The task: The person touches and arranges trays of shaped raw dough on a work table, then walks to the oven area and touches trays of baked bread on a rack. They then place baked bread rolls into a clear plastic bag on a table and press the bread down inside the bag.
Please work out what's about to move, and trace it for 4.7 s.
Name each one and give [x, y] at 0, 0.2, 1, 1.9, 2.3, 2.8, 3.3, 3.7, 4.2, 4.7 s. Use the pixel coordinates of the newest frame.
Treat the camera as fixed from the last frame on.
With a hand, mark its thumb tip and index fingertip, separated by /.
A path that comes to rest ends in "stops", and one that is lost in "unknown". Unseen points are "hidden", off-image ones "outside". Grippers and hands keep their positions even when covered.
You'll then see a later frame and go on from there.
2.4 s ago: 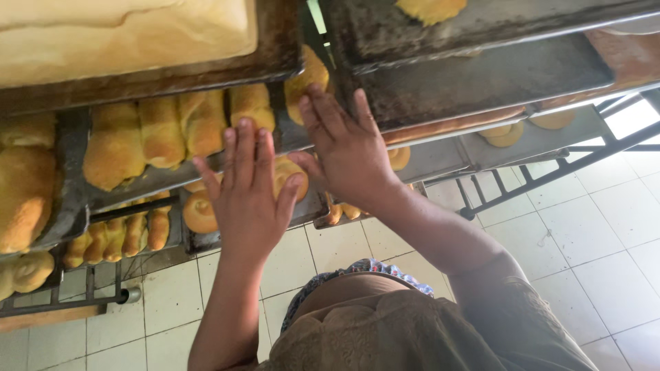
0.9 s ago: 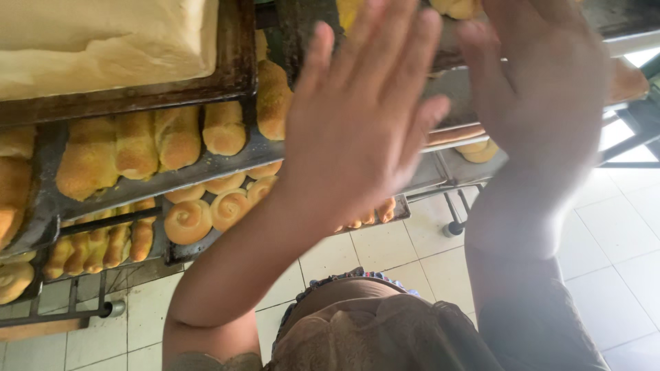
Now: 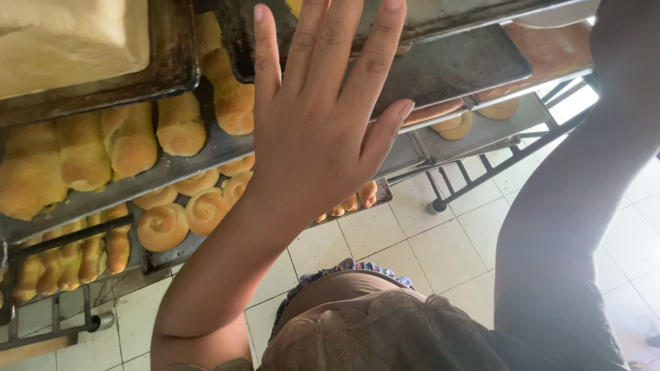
left hand: [403, 104]/[391, 5] [415, 135]/[423, 56] [369, 190]/[363, 147] [340, 238]/[345, 212] [336, 241]/[326, 216] [336, 243]/[329, 217] [307, 242]/[296, 220] [232, 279]/[230, 280] [139, 345]/[115, 325] [109, 293]/[75, 277]

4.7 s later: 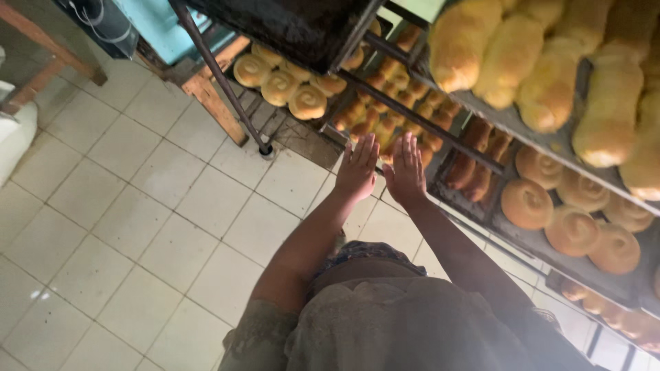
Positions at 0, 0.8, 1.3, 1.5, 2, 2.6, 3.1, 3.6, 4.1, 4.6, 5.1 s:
left hand: [373, 174]/[374, 142] [364, 167]/[371, 140] [295, 136]/[299, 104] [297, 136]/[302, 107] [301, 141]/[315, 119] [259, 42]/outside [281, 39]/outside [253, 38]/outside [266, 50]/outside [282, 66]/outside [409, 183]/[451, 123]
right hand: [381, 162]/[400, 130] [374, 156]/[391, 130] [309, 132]/[321, 103] [310, 132]/[321, 105] [330, 133]/[340, 119] [339, 49]/[342, 38] outside outside outside outside [459, 142]/[539, 125]

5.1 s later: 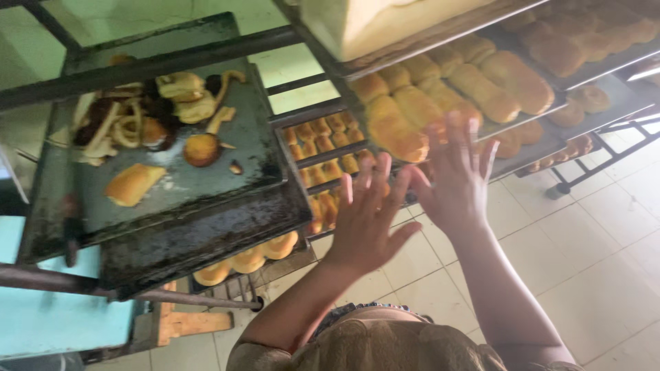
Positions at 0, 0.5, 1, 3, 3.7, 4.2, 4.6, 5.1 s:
left hand: [417, 225]/[399, 171] [407, 72]/outside [351, 10]/outside unknown
right hand: [406, 172]/[435, 125] [457, 164]/[465, 111] [507, 157]/[525, 105] [516, 159]/[517, 109] outside outside outside outside

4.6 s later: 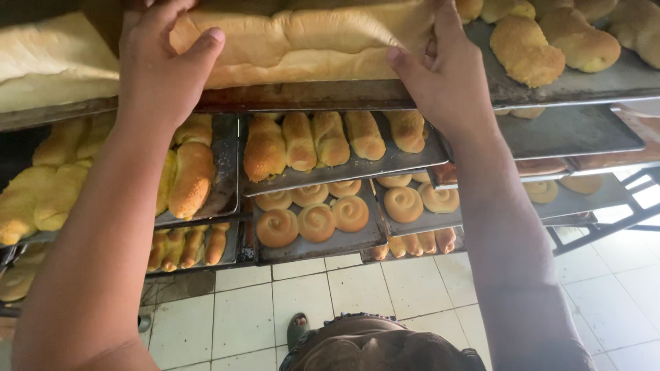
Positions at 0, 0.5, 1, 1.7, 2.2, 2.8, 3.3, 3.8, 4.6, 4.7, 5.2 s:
left hand: [221, 37]/outside [200, 33]/[189, 23] [265, 141]/[220, 78] [340, 196]/[319, 140] [541, 359]/[569, 305] outside outside outside unknown
right hand: [396, 51]/outside [421, 61]/[438, 14] [358, 116]/[413, 58] [404, 229]/[437, 190] [555, 353]/[641, 346] outside outside outside unknown

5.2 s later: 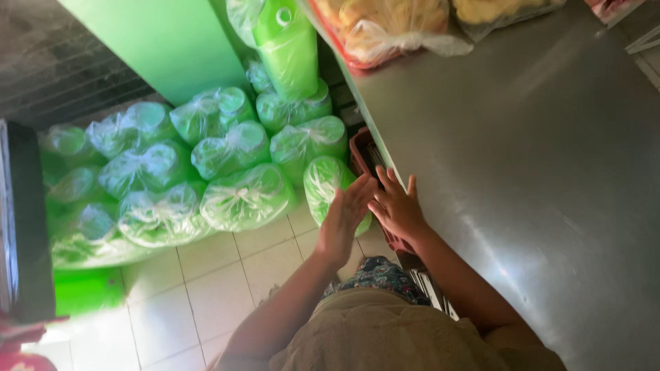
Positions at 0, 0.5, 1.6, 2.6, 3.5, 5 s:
red tray of bread rolls: [379, 23] [379, 23] [363, 24] [363, 17] [357, 18] [379, 61]
clear plastic bag: [390, 31] [390, 31] [363, 18] [359, 14] [353, 17] [386, 67]
left hand: [338, 191]/[361, 174] [375, 154]/[367, 126] [366, 90]/[356, 57] [377, 80]/[368, 39] [369, 88]/[371, 80] [407, 148]/[417, 137]
right hand: [371, 203]/[369, 187] [399, 79]/[403, 47] [378, 70]/[393, 37] [411, 15]/[412, 24] [403, 77]/[398, 70] [459, 136]/[463, 128]

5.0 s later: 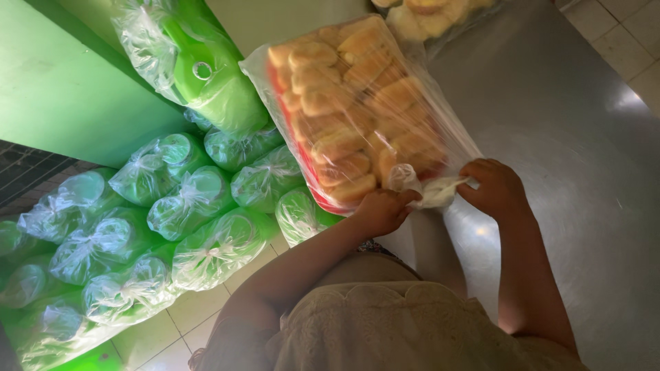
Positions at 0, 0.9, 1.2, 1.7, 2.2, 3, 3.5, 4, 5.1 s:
red tray of bread rolls: [356, 113] [493, 170] [481, 149] stops
clear plastic bag: [366, 124] [495, 197] [458, 161] [449, 169] [471, 144] [464, 152] [460, 150] [463, 153] [478, 150]
left hand: [409, 210]/[417, 197] [410, 176]/[426, 173] [344, 105]/[340, 89] [366, 151]/[374, 149] [345, 137]/[337, 126] [404, 106]/[405, 80] [399, 53]/[404, 63] [378, 68]/[380, 58] [394, 160]/[398, 145]
right hand: [462, 187]/[464, 178] [502, 301]/[524, 317] [480, 253]/[472, 243] [392, 183]/[406, 139] [577, 83]/[597, 67] [418, 226]/[430, 220] [421, 137]/[440, 82] unknown

